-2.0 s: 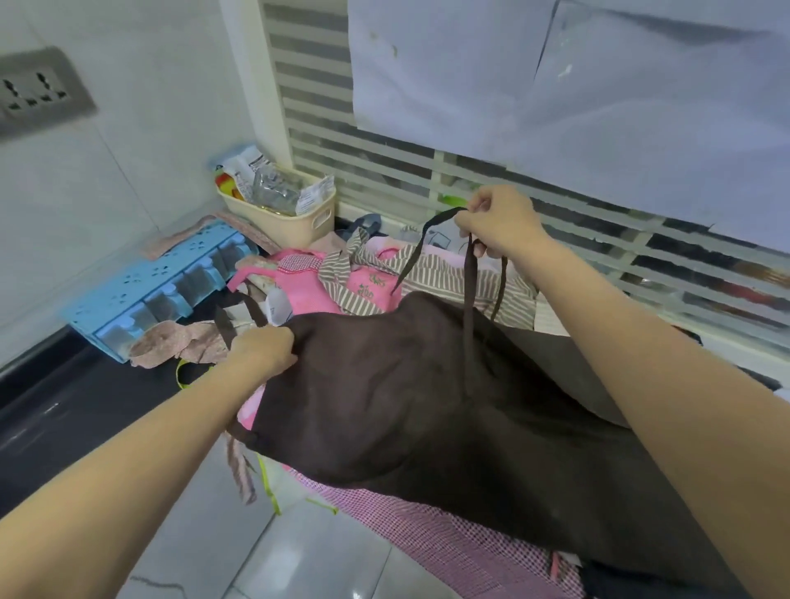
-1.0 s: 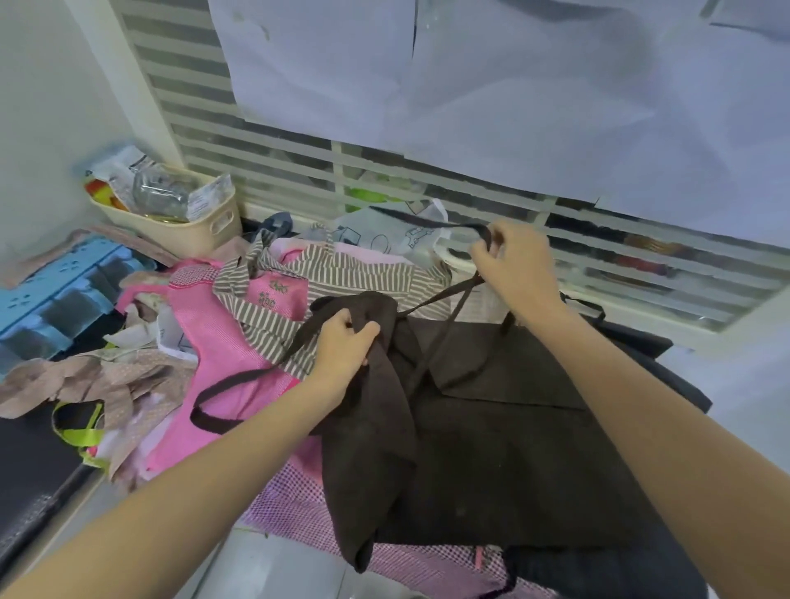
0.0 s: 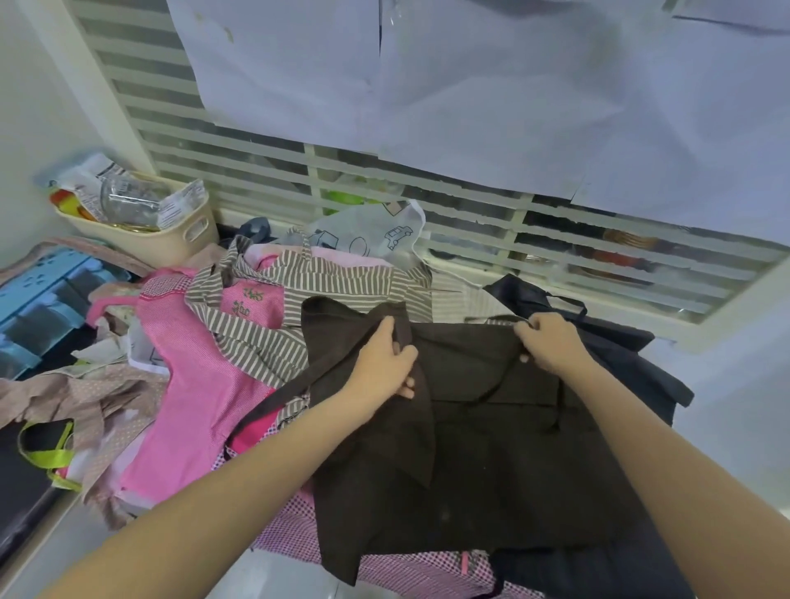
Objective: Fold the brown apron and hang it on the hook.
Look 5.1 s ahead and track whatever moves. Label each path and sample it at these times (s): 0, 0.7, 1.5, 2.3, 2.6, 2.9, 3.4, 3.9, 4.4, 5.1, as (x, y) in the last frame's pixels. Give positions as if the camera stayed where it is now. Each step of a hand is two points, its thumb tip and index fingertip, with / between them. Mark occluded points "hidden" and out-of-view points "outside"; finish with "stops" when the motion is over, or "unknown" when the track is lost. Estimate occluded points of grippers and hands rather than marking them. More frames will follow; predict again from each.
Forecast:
brown apron: (463, 445) (372, 438) (389, 445) (411, 433) (393, 395) (381, 422) (380, 422) (387, 426) (390, 435) (389, 424)
left hand: (411, 346)/(393, 311) (313, 363)/(327, 306) (383, 457)/(388, 427) (333, 324)/(335, 309) (359, 329)/(360, 327) (314, 441)/(318, 439) (286, 458)/(304, 425) (319, 471)/(319, 463) (330, 392)/(334, 379) (228, 379)/(234, 375)
right hand: (519, 324)/(533, 339) (409, 264)/(412, 284) (485, 461)/(482, 430) (515, 325)/(506, 321) (544, 341)/(541, 337) (541, 452)/(529, 441) (546, 461)/(533, 453) (540, 460)/(529, 460) (455, 402)/(452, 375) (378, 369)/(376, 363)

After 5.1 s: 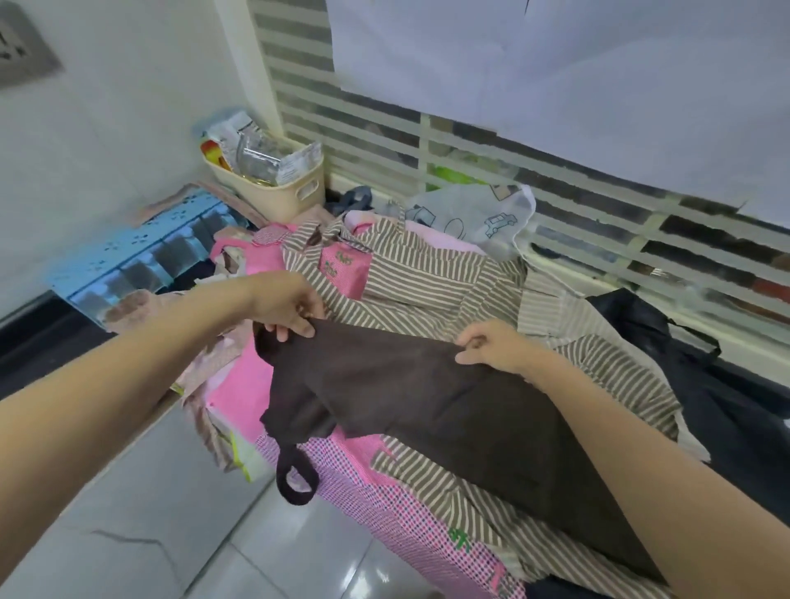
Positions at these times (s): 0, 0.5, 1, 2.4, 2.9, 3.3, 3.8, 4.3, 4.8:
brown apron: (451, 414) (445, 425) (438, 415) (434, 322) (436, 321) (418, 348) (460, 350) (428, 374) (415, 375)
left hand: (309, 329)/(315, 327) (298, 336)/(331, 296) (293, 277)/(329, 272) (301, 252)/(309, 261) (280, 212)/(277, 208) (335, 240)/(328, 253) (324, 305)/(329, 304) (341, 307)/(333, 317) (286, 264)/(288, 260)
right hand: (451, 355)/(450, 349) (375, 338)/(367, 322) (336, 288)/(332, 290) (374, 245)/(366, 229) (318, 250)/(320, 236) (391, 270)/(413, 247) (342, 326)/(368, 310) (387, 290)/(406, 306) (401, 329)/(383, 305)

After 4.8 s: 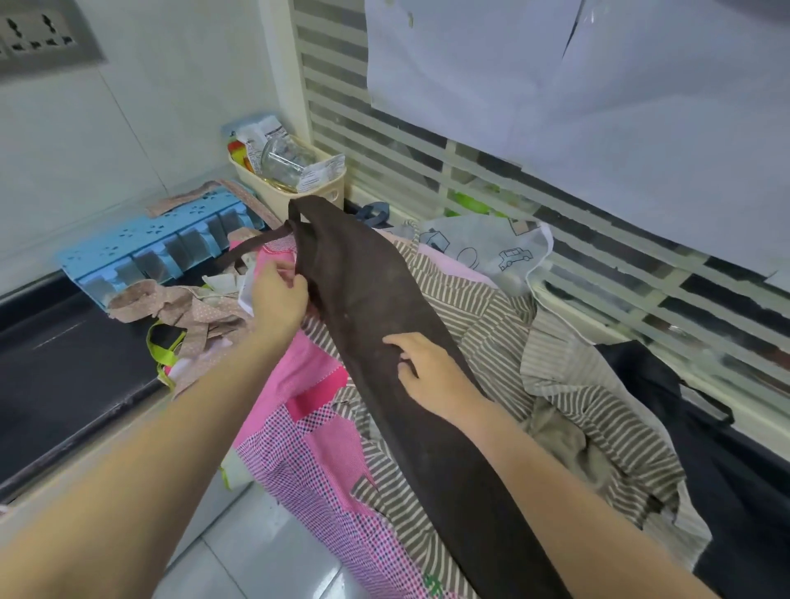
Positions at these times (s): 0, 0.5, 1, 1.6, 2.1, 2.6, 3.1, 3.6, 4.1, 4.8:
brown apron: (407, 408) (437, 415) (459, 433) (465, 437) (461, 421) (456, 421) (439, 409) (436, 402) (429, 395) (438, 393)
left hand: (292, 278)/(295, 273) (415, 428)/(395, 415) (480, 587)/(481, 587) outside outside outside/(518, 593) outside (502, 566)/(484, 562) (455, 536)/(453, 551) (456, 511)/(447, 543)
right hand: (399, 359)/(384, 330) (506, 464)/(493, 417) (570, 546)/(556, 534) outside/(583, 581) (598, 592)/outside outside outside/(569, 566) (531, 501)/(523, 496) (503, 478)/(490, 461) (500, 461)/(532, 465)

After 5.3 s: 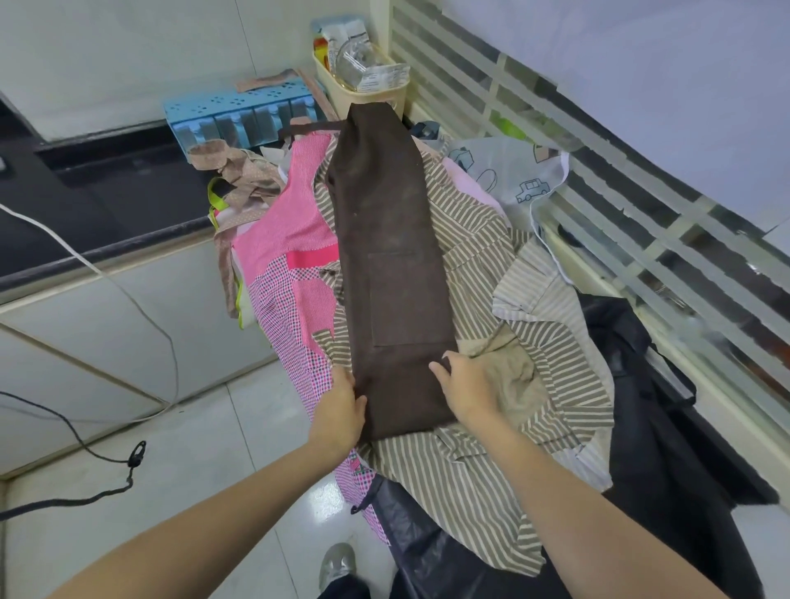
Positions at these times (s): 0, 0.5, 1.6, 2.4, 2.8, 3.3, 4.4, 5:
brown apron: (393, 278) (390, 273) (374, 259) (378, 260) (374, 250) (366, 270) (366, 272) (362, 287)
left hand: (361, 390)/(355, 380) (389, 433)/(411, 377) (336, 350)/(318, 362) (346, 396)/(381, 347) (331, 316)/(326, 330) (319, 320)/(309, 322) (325, 307)/(325, 332) (317, 318)/(311, 297)
right hand: (432, 360)/(439, 371) (416, 380)/(429, 348) (424, 326)/(434, 337) (393, 397)/(395, 334) (403, 322)/(407, 317) (405, 320)/(421, 334) (390, 296)/(402, 319) (389, 308)/(411, 302)

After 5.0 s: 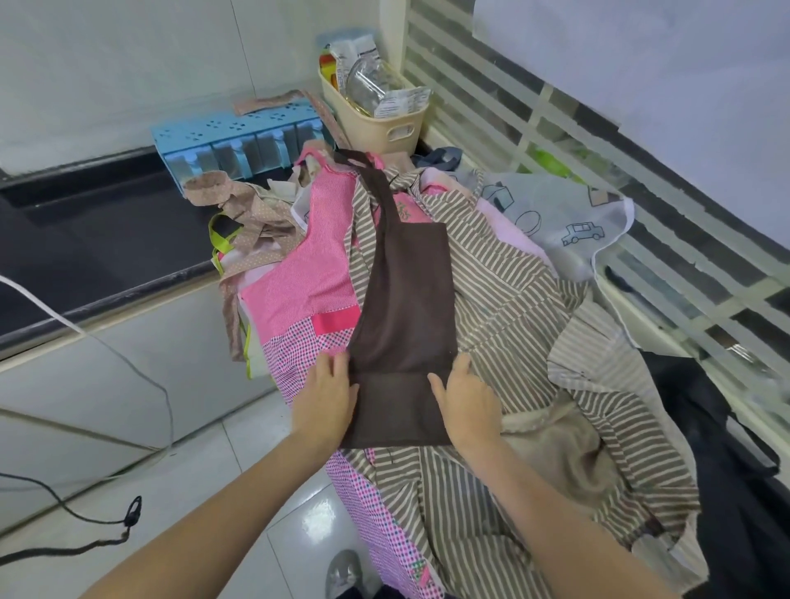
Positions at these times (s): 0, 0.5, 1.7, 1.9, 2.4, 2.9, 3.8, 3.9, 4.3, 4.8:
brown apron: (402, 346) (404, 347) (423, 363) (427, 364) (422, 357) (417, 361) (441, 247) (446, 208) (451, 138) (488, 162)
left hand: (354, 384)/(345, 359) (350, 420)/(384, 362) (378, 440)/(410, 374) (384, 418)/(402, 372) (394, 351)/(397, 326) (418, 342)/(419, 303) (445, 257)/(444, 251) (445, 222)/(446, 220) (436, 146)/(451, 142) (466, 157)/(482, 141)
right hand: (435, 370)/(458, 360) (422, 421)/(413, 365) (414, 455)/(422, 398) (435, 426)/(422, 375) (451, 359)/(469, 348) (402, 282)/(430, 280) (489, 65)/(481, 111) (557, 79)/(527, 123) (599, 237)/(595, 238) (486, 226)/(480, 228)

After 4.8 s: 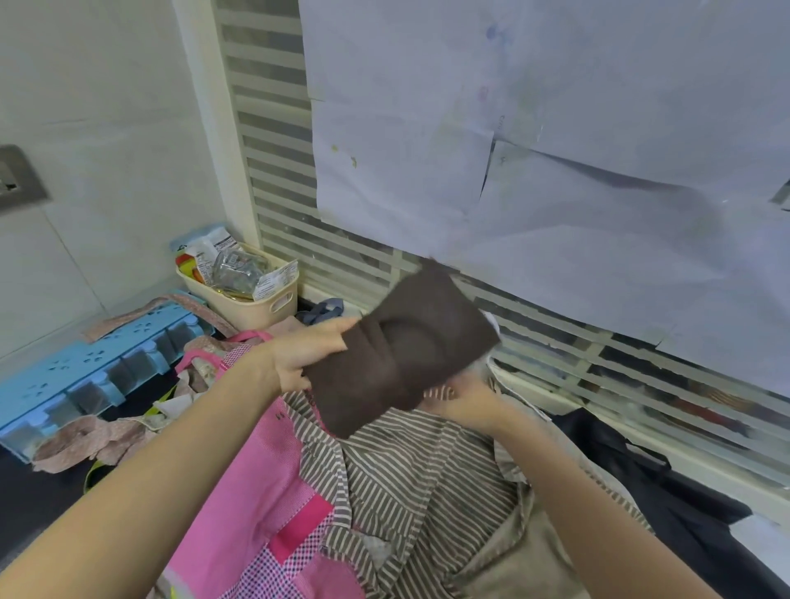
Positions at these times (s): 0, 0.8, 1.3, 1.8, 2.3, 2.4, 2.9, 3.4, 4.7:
brown apron: (397, 350) (431, 445) (419, 382) (406, 316) (429, 449) (429, 450) (401, 386) (390, 366) (347, 282)
left hand: (382, 356)/(393, 346) (403, 429)/(438, 419) unknown
right hand: (414, 396)/(408, 395) (416, 314)/(400, 301) unknown

